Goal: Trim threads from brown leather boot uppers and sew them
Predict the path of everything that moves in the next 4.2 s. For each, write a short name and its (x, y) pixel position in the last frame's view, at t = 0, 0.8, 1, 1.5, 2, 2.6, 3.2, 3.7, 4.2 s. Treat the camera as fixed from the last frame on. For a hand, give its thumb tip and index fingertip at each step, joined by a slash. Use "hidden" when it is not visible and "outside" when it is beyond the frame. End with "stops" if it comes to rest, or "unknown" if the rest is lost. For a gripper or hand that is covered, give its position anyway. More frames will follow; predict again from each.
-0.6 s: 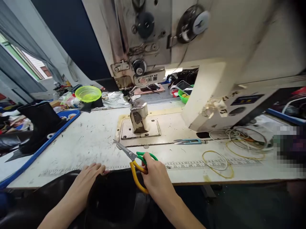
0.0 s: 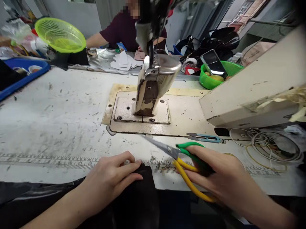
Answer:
green and yellow scissors: (181, 158) (182, 169) (180, 169) (173, 168) (169, 171) (151, 172) (137, 174) (140, 177) outside
brown leather boot upper: (127, 204) (130, 210) (130, 214) (116, 223) (107, 226) (103, 223) (103, 223) (94, 224) outside
thin dark leather strip: hidden hidden (147, 169) (147, 165) (145, 157) (137, 140) (117, 115) (80, 123) (80, 123)
left hand: (138, 173)/(143, 168) (132, 167)/(134, 175) (132, 167)/(135, 174) (133, 166)/(134, 171) (135, 160)/(133, 164) (126, 146)/(122, 152) (96, 117)/(100, 121) (82, 182)/(85, 190) outside
right hand: (179, 168)/(182, 162) (187, 168)/(194, 170) (185, 170)/(194, 169) (177, 174)/(192, 171) (172, 175)/(182, 173) (157, 177)/(163, 176) (142, 180)/(148, 181) (145, 182)/(150, 180) outside/(163, 217)

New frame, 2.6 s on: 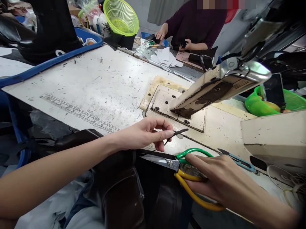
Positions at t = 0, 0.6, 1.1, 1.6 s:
green and yellow scissors: (178, 167) (165, 162) (163, 167) (178, 212)
brown leather boot upper: (127, 191) (127, 191) (118, 184) (107, 220)
thin dark leather strip: (175, 134) (162, 104) (126, 99) (126, 99)
left hand: (180, 133)/(171, 137) (155, 98)/(156, 103) (121, 148)/(120, 154) (121, 183)/(111, 188)
right hand: (184, 173)/(192, 174) (170, 169)/(177, 172) (167, 173)/(175, 172) (194, 227)/(193, 207)

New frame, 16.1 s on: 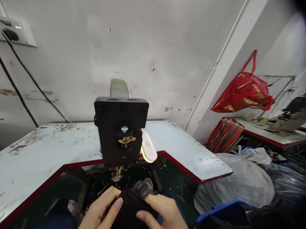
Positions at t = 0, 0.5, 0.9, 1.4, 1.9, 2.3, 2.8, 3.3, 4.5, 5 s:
brown leather boot upper: (130, 210) (119, 203) (120, 202) (128, 199) (130, 199) (128, 197) (117, 204) (113, 203) (133, 186) (122, 198)

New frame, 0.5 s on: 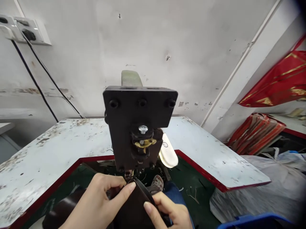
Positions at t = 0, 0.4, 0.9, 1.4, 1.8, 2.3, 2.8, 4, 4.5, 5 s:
brown leather boot upper: (134, 209) (135, 206) (143, 205) (146, 206) (144, 203) (131, 211) (127, 208) (150, 194) (137, 203) (115, 211)
left hand: (135, 183)/(121, 205) (133, 182)/(121, 206) (133, 183)/(117, 210) (132, 184)/(127, 205) (126, 180)/(115, 206) (133, 185)/(128, 198) (116, 181)/(108, 202) unknown

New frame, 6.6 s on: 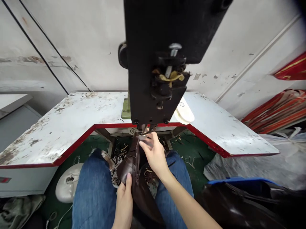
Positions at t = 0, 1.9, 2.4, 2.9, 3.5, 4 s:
brown leather boot upper: (135, 175) hidden hidden (99, 92) stops
brown leather boot upper: hidden hidden hidden (183, 186) (150, 162) (144, 158)
right hand: (138, 147)/(138, 147) outside unknown

